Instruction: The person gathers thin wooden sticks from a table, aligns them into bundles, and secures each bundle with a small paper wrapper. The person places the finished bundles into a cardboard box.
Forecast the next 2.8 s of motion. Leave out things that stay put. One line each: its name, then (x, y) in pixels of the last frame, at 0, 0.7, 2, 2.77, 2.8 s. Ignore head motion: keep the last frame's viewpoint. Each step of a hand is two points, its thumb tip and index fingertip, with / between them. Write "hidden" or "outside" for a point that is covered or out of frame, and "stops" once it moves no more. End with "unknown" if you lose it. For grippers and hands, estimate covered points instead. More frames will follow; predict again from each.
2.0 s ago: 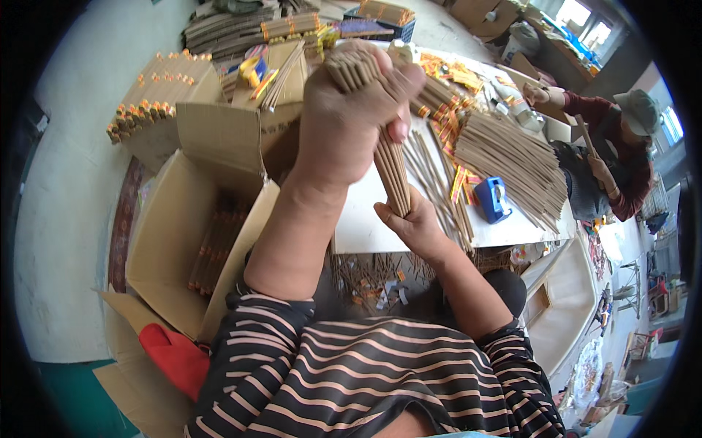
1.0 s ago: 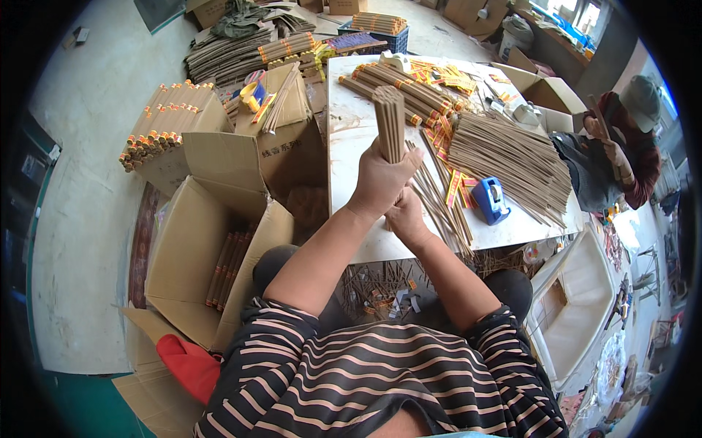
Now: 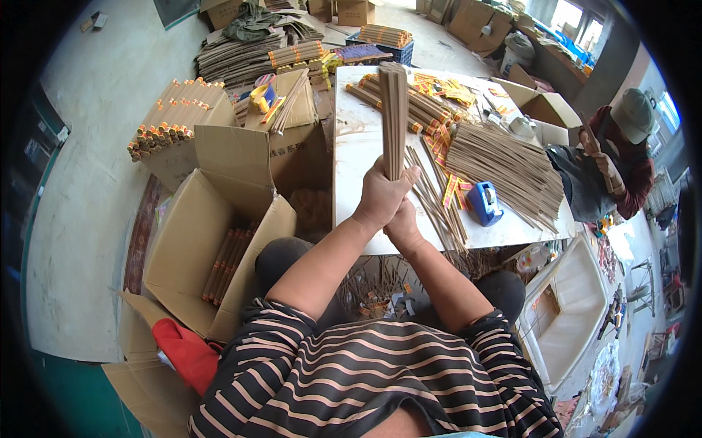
bundle of thin wooden sticks: (394, 148) (386, 156) (420, 161) (428, 173) (426, 176)
left hand: (416, 167)/(404, 177) (415, 173)/(401, 180) (428, 201)/(422, 185) (427, 226)/(427, 215) (425, 224)/(424, 212)
right hand: (373, 205)/(376, 201) (395, 225)/(391, 207) (380, 160)/(393, 171) (382, 175)/(400, 189) (374, 180)/(392, 193)

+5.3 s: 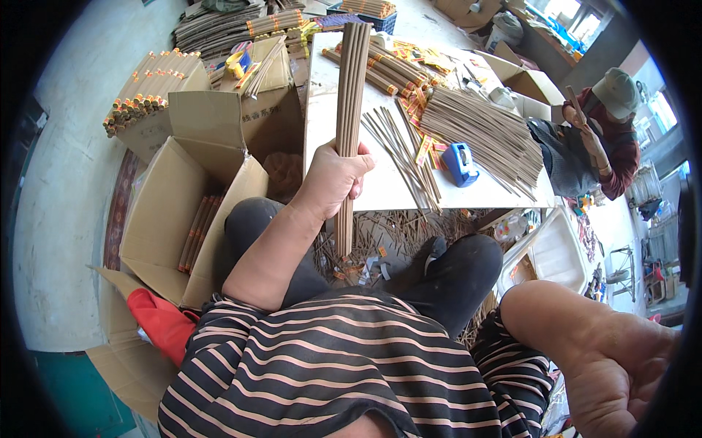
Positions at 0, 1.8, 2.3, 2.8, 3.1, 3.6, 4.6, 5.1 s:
bundle of thin wooden sticks: (348, 142) (365, 161) (364, 157) (347, 147) (343, 145) (352, 150) (373, 162) (362, 168)
red and yellow paper wrapper: hidden hidden hidden hidden (426, 152) (434, 154) (396, 171) (421, 139)
left hand: (373, 159)/(367, 157) (382, 173)/(376, 172) (380, 169)/(376, 167) (366, 159)/(361, 160) (363, 157)/(357, 156) unknown

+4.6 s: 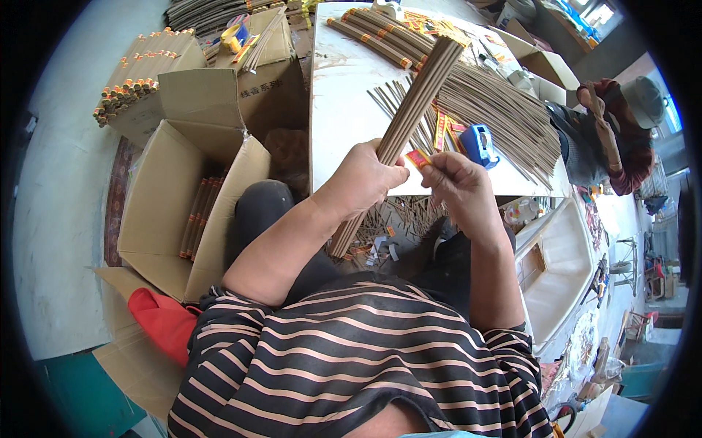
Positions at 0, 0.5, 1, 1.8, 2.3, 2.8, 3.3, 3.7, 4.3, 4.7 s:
bundle of thin wooden sticks: (392, 148) (379, 155) (366, 149) (416, 158) (385, 160) (373, 147) (297, 79) (327, 96) (328, 90) (338, 154)
red and yellow paper wrapper: (419, 161) (455, 129) (432, 150) (429, 157) stops
left hand: (410, 172)/(402, 169) (403, 177)/(394, 176) (391, 170)/(384, 170) (409, 198)/(401, 189) (391, 190)/(379, 184) (377, 159)/(363, 151) (332, 75)/(320, 80) (347, 101)/(338, 107) (354, 98)/(344, 105) (351, 185)/(342, 186)
right hand: (426, 165)/(423, 167) (450, 123)/(443, 124) (424, 132)/(424, 134) (428, 104)/(431, 129) (423, 101)/(453, 91) (462, 83)/(468, 103) (470, 176)/(465, 180) (408, 238)/(408, 222) (442, 188)/(446, 183) (418, 149)/(424, 139)

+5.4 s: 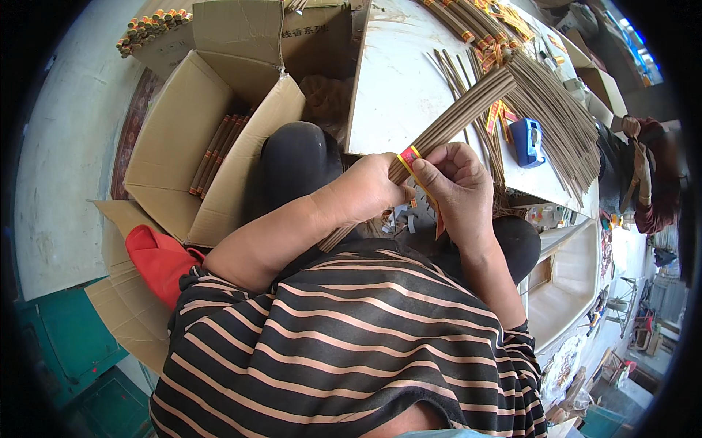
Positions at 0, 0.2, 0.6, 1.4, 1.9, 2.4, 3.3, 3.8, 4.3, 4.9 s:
bundle of thin wooden sticks: (411, 160) (411, 169) (413, 174) (432, 193) (433, 196) (435, 195) (431, 182) (438, 188) (446, 200) (444, 193)
red and yellow paper wrapper: (415, 164) (410, 173) (409, 177) (429, 198) (433, 204) (434, 204) (433, 189) (424, 183) (432, 202) (431, 191)
left hand: (416, 193)/(412, 185) (413, 202)/(409, 187) (412, 204)/(409, 189) (432, 216)/(428, 217) (419, 185)/(420, 226) (420, 185)/(420, 228) (421, 185)/(421, 209) (425, 192)/(426, 212) (435, 196)/(430, 237) (430, 189)/(427, 226)
right hand: (416, 164)/(425, 162) (415, 174)/(429, 175) (414, 178)/(434, 181) (430, 195)/(437, 184) (430, 199)/(435, 187) (431, 202)/(436, 181) (428, 197)/(430, 203) (436, 201)/(424, 194) (444, 221)/(430, 195) (439, 202)/(439, 187)

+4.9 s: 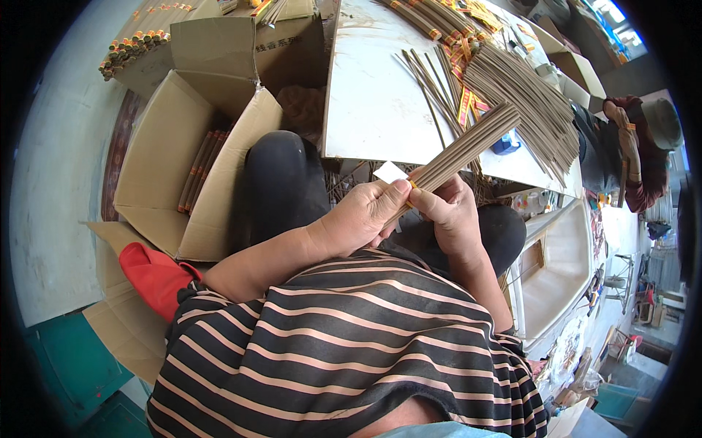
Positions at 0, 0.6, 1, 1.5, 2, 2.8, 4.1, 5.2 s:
bundle of thin wooden sticks: (418, 184) (420, 183) (422, 179) (418, 165) (421, 158) (426, 156) (382, 96) (472, 79)
red and yellow paper wrapper: (401, 181) (404, 188) (411, 190) (409, 184) (417, 180) (415, 164) (375, 112) (469, 84)
left hand: (403, 182)/(405, 218) (408, 196)/(408, 188) (405, 209)/(414, 165) (400, 197)/(414, 148) (394, 191)/(413, 144) (410, 176)/(421, 139) (374, 114)/(392, 122) (468, 78)/(471, 95)
right hand: (413, 193)/(413, 179) (417, 183)/(418, 175) (416, 180)/(420, 174) (418, 166)/(418, 166) (417, 165)/(418, 157) (427, 171)/(428, 141) (446, 256)/(444, 240) (506, 265)/(511, 249)

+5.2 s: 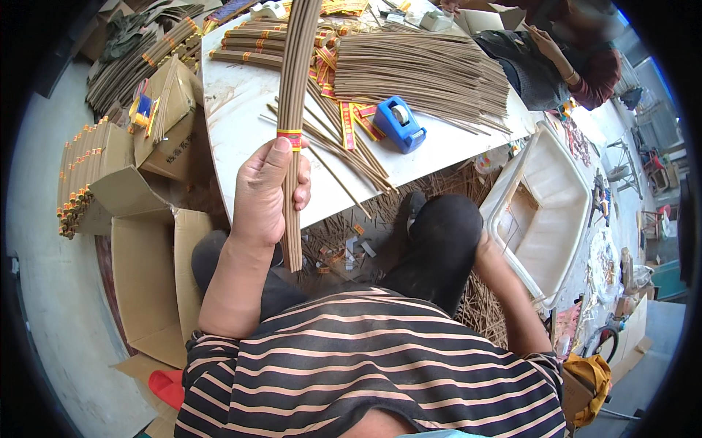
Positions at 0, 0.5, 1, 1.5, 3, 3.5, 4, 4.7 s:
bundle of thin wooden sticks: (290, 131) (335, 108) (382, 108) (383, 112) (348, 160) (331, 181) stops
red and yellow paper wrapper: (290, 139) (334, 108) (388, 91) (392, 93) (348, 159) (332, 180) (336, 182) (332, 189)
left hand: (279, 140)/(304, 145) (327, 106)/(348, 118) (384, 87)/(392, 104) (394, 92)/(395, 107) (357, 170)/(361, 178) (343, 201)/(346, 204) (343, 200)/(348, 188) (327, 200)/(347, 206)
right hand: (480, 250)/(479, 229) (471, 212)/(481, 193) (419, 129)/(418, 129) (414, 128)/(415, 134) (376, 172)/(375, 173) (344, 191)/(351, 195) (341, 193)/(358, 192) (334, 206)/(351, 191)

